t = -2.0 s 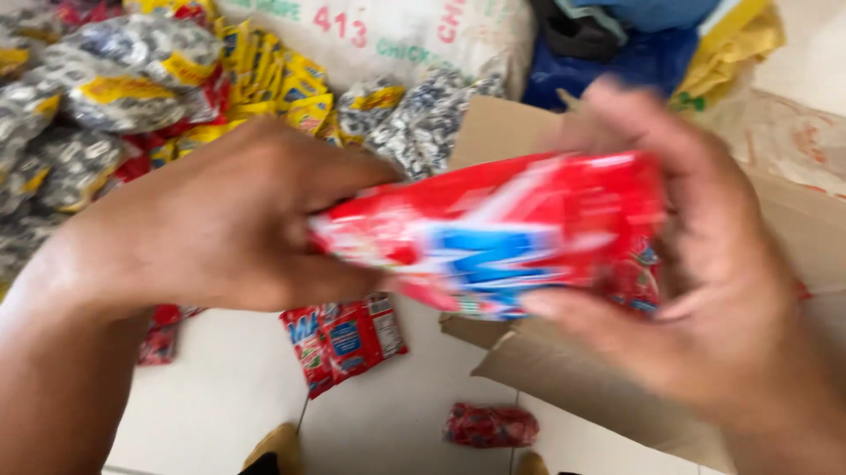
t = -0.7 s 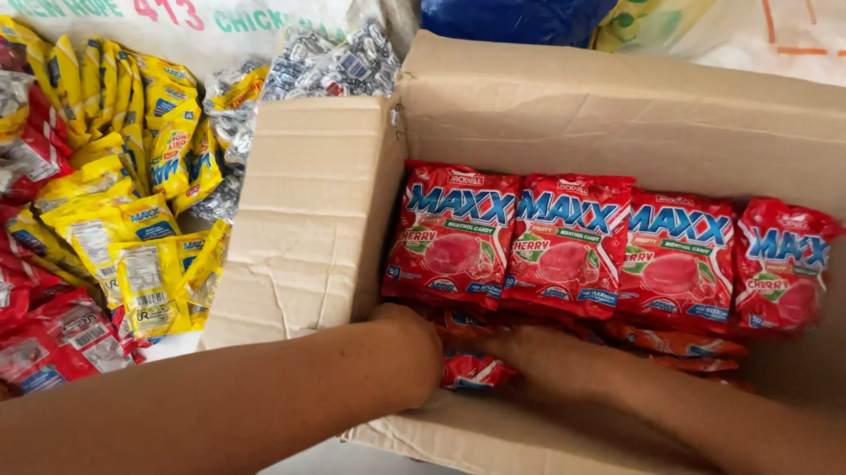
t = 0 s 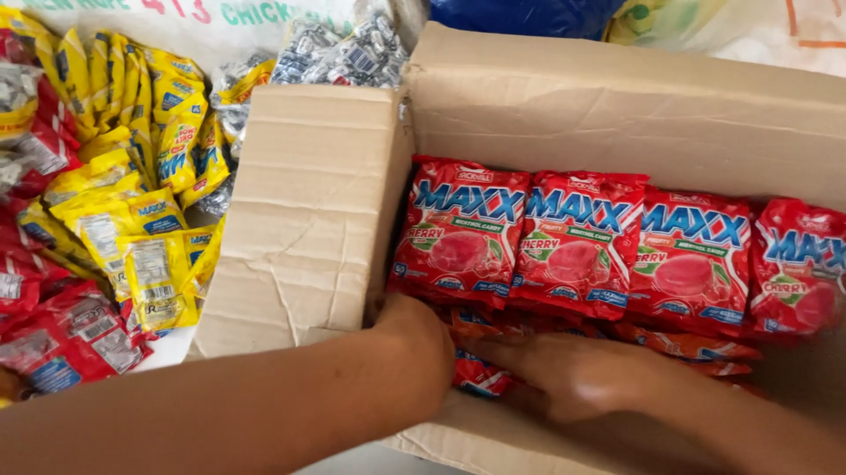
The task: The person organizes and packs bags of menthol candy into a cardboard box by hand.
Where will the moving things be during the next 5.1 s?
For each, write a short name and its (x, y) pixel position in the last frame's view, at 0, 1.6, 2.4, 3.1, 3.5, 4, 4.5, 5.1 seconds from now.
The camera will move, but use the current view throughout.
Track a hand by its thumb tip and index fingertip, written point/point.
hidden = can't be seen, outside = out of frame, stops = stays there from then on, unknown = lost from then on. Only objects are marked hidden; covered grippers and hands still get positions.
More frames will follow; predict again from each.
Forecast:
red Maxx cherry candy bag: (478, 373) hidden (456, 343) (461, 361) (463, 347) (433, 364) (380, 396) hidden
red Maxx cherry candy bag: (241, 362) (241, 362) (241, 362) (241, 362) (241, 362) (241, 362) (241, 362) (296, 348)
left hand: (406, 390)/(419, 354) (438, 358)/(444, 331) (419, 323)/(421, 297) (440, 342)/(438, 331) (403, 363)/(418, 328) (374, 363)/(371, 345) (197, 271)/(211, 242) (276, 397)/(289, 384)
right hand: (518, 400)/(459, 338) (466, 365)/(463, 349) (484, 319)/(472, 294) (485, 326)/(491, 323) (482, 302)/(473, 290) (460, 362)/(462, 311) outside (298, 429)/(273, 363)

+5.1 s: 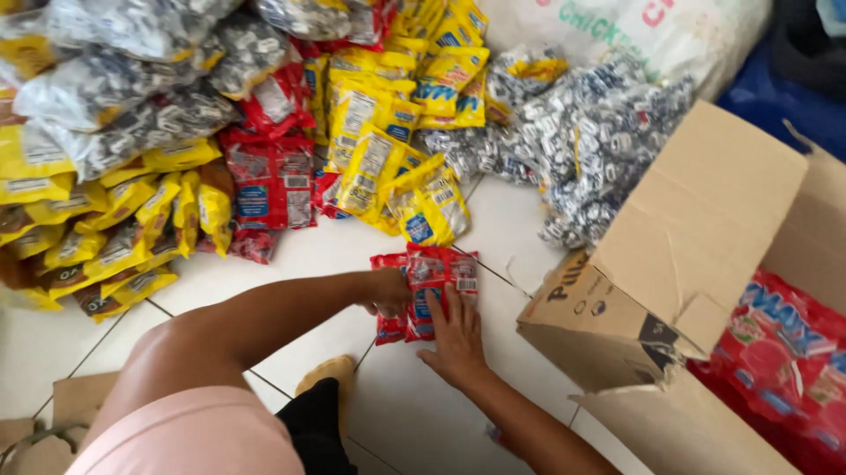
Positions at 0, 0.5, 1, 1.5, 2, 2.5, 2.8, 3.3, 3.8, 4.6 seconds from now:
red Maxx cherry candy bag: (440, 288) (447, 276) (463, 280) (437, 328) (429, 275) (451, 254) (598, 212) outside (792, 392) (699, 349)
left hand: (386, 318)/(397, 312) (450, 282)/(444, 286) (435, 264)/(431, 296) (439, 331)/(480, 261) (434, 270)/(434, 252) (425, 257)/(451, 218) (511, 244)/(551, 178) outside (731, 335)/(715, 331) (652, 351)/(639, 343)
right hand: (420, 355)/(431, 290) (433, 304)/(459, 265) (487, 296)/(491, 276) (468, 299)/(464, 280) (463, 302)/(457, 282) (468, 299)/(479, 267) (633, 355)/outside outside (784, 414)/(794, 376) (733, 376)/(724, 345)

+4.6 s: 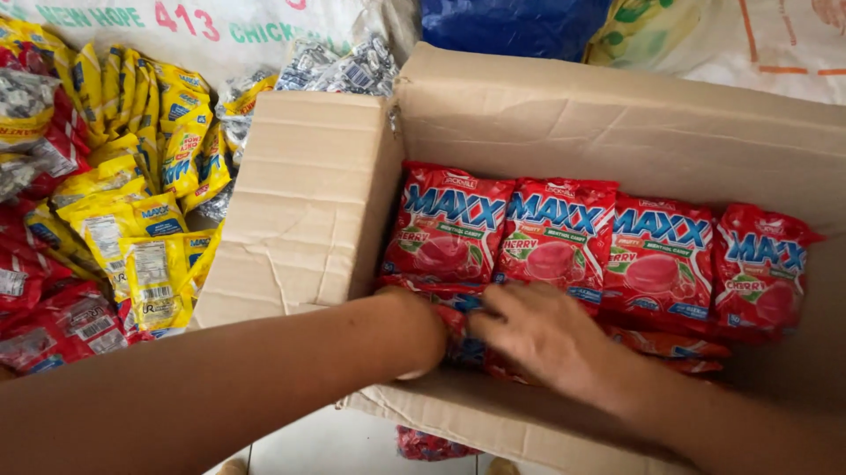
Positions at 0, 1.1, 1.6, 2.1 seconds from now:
red Maxx cherry candy bag: (459, 330) (471, 329) (479, 326) (472, 327)
left hand: (429, 350)/(428, 342) (430, 336)/(435, 320) (435, 307)/(440, 290) (395, 297)/(402, 281)
right hand: (502, 337)/(482, 312) (494, 388)/(452, 361) (477, 378)/(437, 356) (466, 376)/(432, 359)

